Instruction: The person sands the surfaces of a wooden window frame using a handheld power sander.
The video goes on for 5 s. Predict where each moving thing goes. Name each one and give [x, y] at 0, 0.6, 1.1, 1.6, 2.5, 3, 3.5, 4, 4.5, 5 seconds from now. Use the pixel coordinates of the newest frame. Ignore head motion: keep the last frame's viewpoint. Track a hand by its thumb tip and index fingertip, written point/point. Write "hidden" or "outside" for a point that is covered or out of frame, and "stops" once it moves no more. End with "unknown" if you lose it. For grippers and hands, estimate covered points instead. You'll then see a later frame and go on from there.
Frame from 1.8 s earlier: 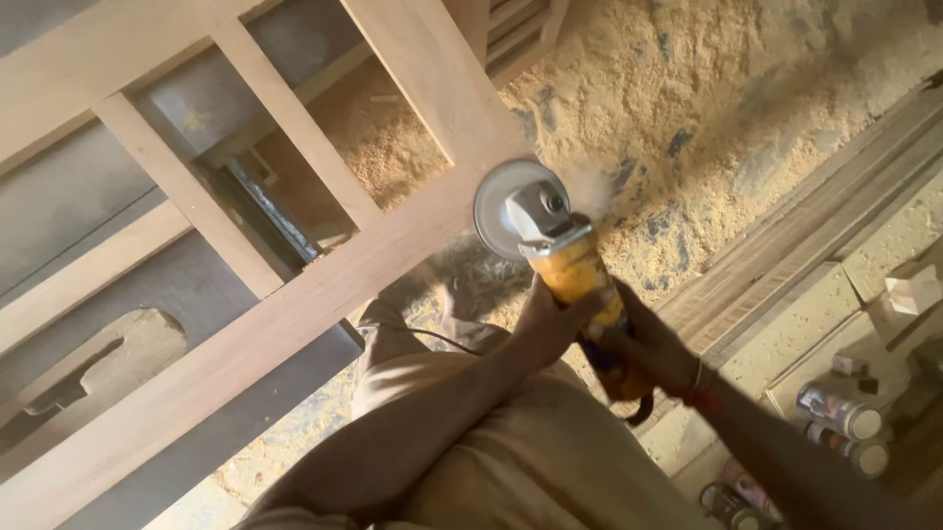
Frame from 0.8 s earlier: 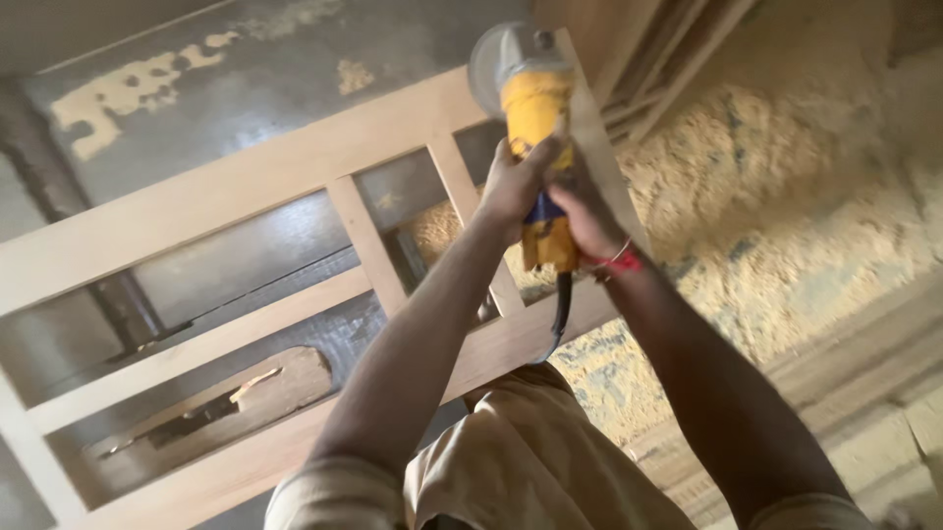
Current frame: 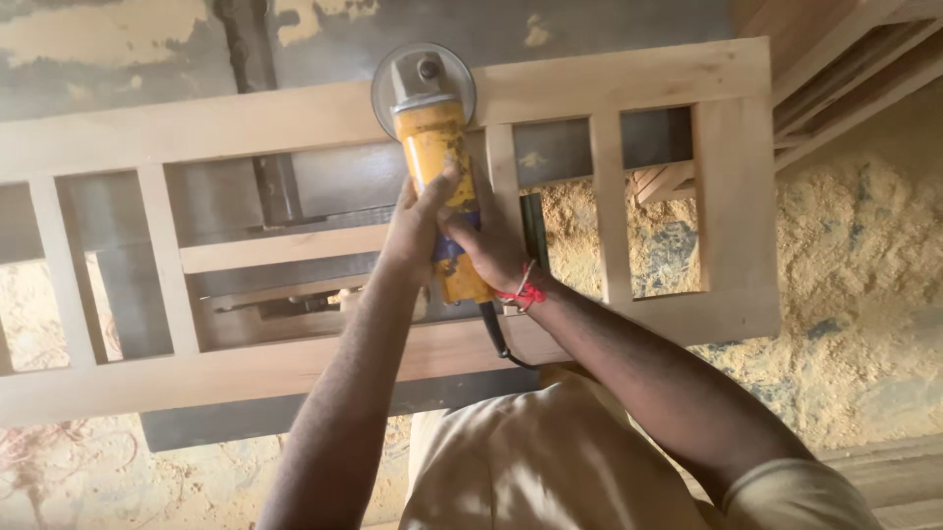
yellow handheld power sander: [441, 168] [265, 190] [466, 170] [662, 122] [687, 154] [673, 341] [682, 296] [701, 161] [690, 355] [684, 355]
left hand: [447, 169]/[446, 157] [294, 187]/[319, 173] [475, 170]/[485, 162] [689, 125]/[672, 120] [711, 171]/[679, 158] [709, 377]/[691, 344] [692, 316]/[664, 292] [724, 172]/[694, 157] [715, 387]/[687, 344] [698, 383]/[673, 356]
right hand: [440, 215]/[460, 154] [282, 231]/[281, 163] [499, 191]/[481, 167] [686, 167]/[673, 119] [714, 214]/[687, 166] [691, 406]/[700, 353] [695, 358]/[683, 307] [725, 220]/[701, 164] [693, 410]/[691, 367] [675, 412]/[671, 378]

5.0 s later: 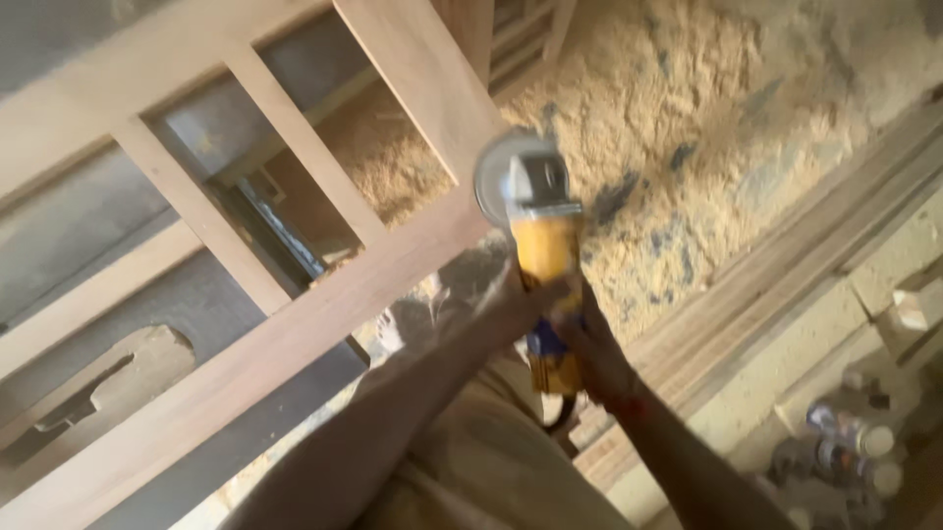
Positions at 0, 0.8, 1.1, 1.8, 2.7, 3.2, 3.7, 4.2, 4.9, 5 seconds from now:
yellow handheld power sander: [548, 262] [399, 51] [274, 94] [28, 282] outside [111, 196] [351, 10] [565, 65] [407, 2] [348, 53]
left hand: [565, 283]/[544, 266] [417, 50]/[411, 53] [289, 94]/[290, 95] [22, 272]/[59, 252] outside [98, 196]/[136, 175] [381, 5]/[394, 11] [608, 82]/[584, 74] outside/[404, 13] [369, 49]/[351, 54]
right hand: [556, 322]/[552, 287] [412, 88]/[406, 45] [285, 138]/[280, 83] [37, 314]/[39, 289] outside [172, 227]/[157, 174] [391, 61]/[379, 21] [595, 112]/[573, 92] [437, 61]/[420, 15] [378, 112]/[365, 64]

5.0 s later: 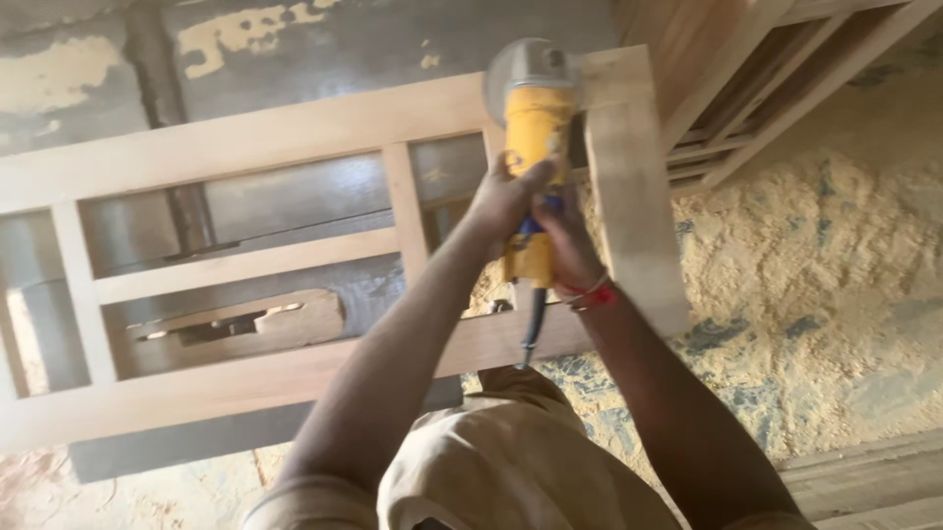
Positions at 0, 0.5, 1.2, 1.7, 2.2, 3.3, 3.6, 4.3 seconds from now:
yellow handheld power sander: [535, 152] [354, 199] [124, 236] outside [364, 176] [473, 368] [533, 400] [535, 145]
left hand: [554, 159]/[533, 150] [361, 207]/[360, 197] [124, 240]/[150, 226] outside/[18, 235] [387, 182]/[405, 176] [497, 394]/[479, 357] [563, 445]/[543, 397] [575, 145]/[570, 144]
right hand: [539, 196]/[540, 160] [355, 249]/[378, 199] [104, 284]/[148, 221] [17, 295]/[36, 230] [359, 226]/[380, 185] [500, 428]/[495, 367] [567, 468]/[571, 400] [552, 193]/[538, 165]

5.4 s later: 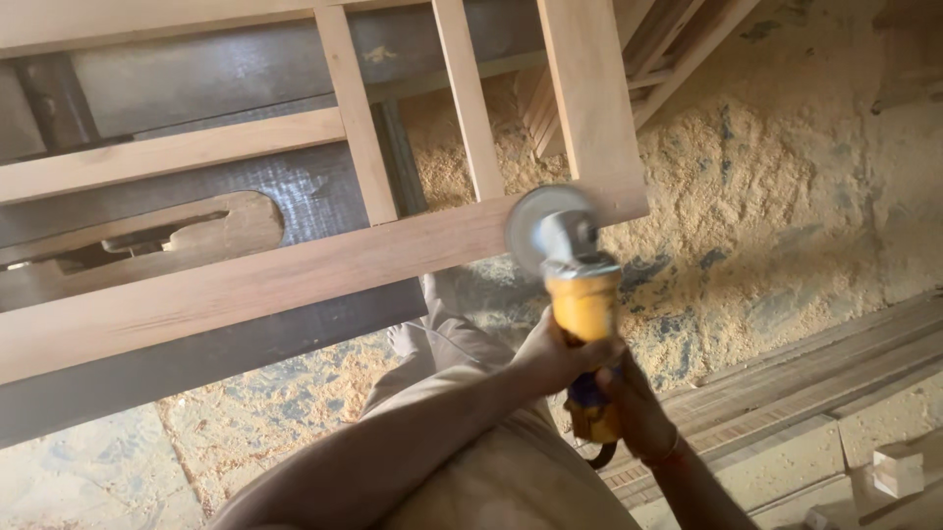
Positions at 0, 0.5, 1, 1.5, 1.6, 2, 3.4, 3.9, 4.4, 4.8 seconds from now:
yellow handheld power sander: [584, 312] [529, 290] [442, 46] [512, 40] [570, 36] [499, 52] [541, 330] [638, 161] [527, 24] [490, 72]
left hand: [620, 348]/[584, 313] [563, 311]/[539, 286] [461, 51]/[449, 64] [541, 51]/[534, 64] [598, 46]/[562, 57] [519, 56]/[488, 67] [571, 369]/[568, 348] [662, 169]/[638, 190] [548, 18]/[531, 43] [507, 69]/[490, 78]
right hand: [606, 364]/[589, 332] [555, 349]/[548, 310] [461, 80]/[441, 57] [547, 85]/[520, 57] [591, 69]/[560, 52] [506, 85]/[499, 63] [559, 396]/[562, 346] [648, 200]/[616, 177] [535, 64]/[513, 58] [501, 127]/[496, 91]

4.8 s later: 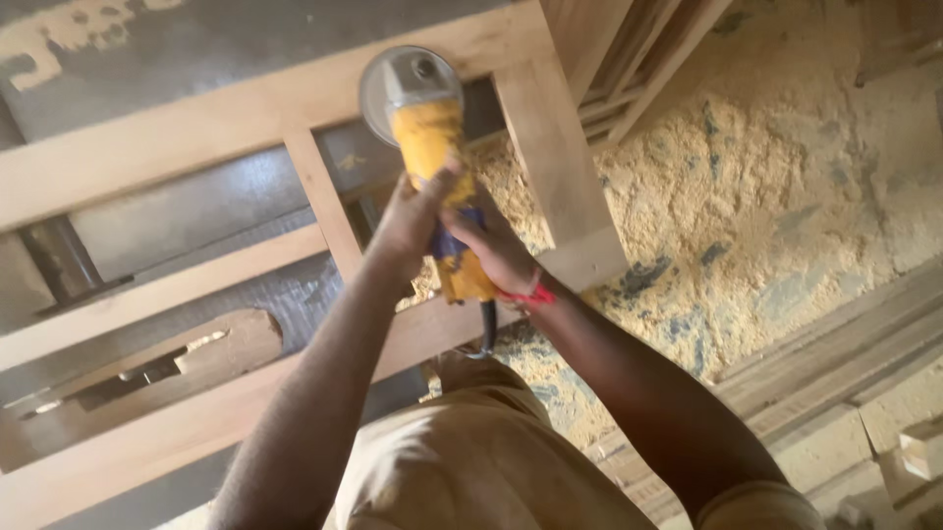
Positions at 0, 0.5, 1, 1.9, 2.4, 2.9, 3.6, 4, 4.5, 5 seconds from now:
yellow handheld power sander: [438, 165] [536, 359] [620, 320] [247, 435] [53, 377] [72, 364] [3, 411] [187, 369] [400, 301] [353, 143]
left hand: [450, 164]/[441, 163] [561, 386]/[545, 356] [464, 375]/[423, 297] [254, 450]/[290, 421] [30, 391]/[87, 360] [53, 386]/[105, 362] [6, 429]/[49, 392] [159, 400]/[196, 351] [418, 327]/[401, 289] [382, 142]/[382, 144]
right hand: [451, 215]/[446, 177] [555, 421]/[554, 367] [616, 372]/[624, 322] [272, 492]/[266, 410] [99, 410]/[93, 347] [137, 402]/[132, 336] [44, 467]/[48, 386] [234, 420]/[237, 348] [433, 360]/[435, 299] [377, 194]/[381, 157]

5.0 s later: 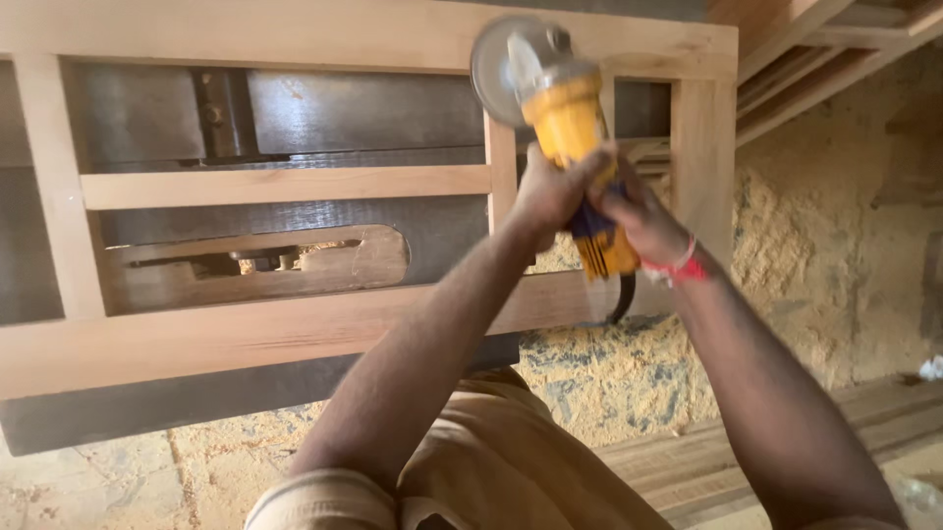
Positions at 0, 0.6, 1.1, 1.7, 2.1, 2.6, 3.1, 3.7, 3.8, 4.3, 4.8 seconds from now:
yellow handheld power sander: [570, 141] [565, 372] [354, 354] outside outside [125, 97] [399, 123] [615, 123] [640, 130] [685, 235] [670, 96]
left hand: [608, 152]/[578, 149] [596, 401]/[588, 385] [371, 369]/[391, 350] outside outside [107, 85]/[147, 85] [418, 120]/[424, 123] [650, 123]/[637, 135] [677, 128]/[658, 145] [711, 258]/[679, 242] [701, 94]/[657, 115]
right hand: [592, 192]/[578, 160] [580, 425]/[585, 362] [396, 401]/[384, 333] outside/[6, 268] outside [166, 149]/[189, 105] [416, 172]/[426, 131] [623, 172]/[622, 142] [647, 178]/[645, 150] [692, 277]/[666, 256] [675, 129]/[664, 104]

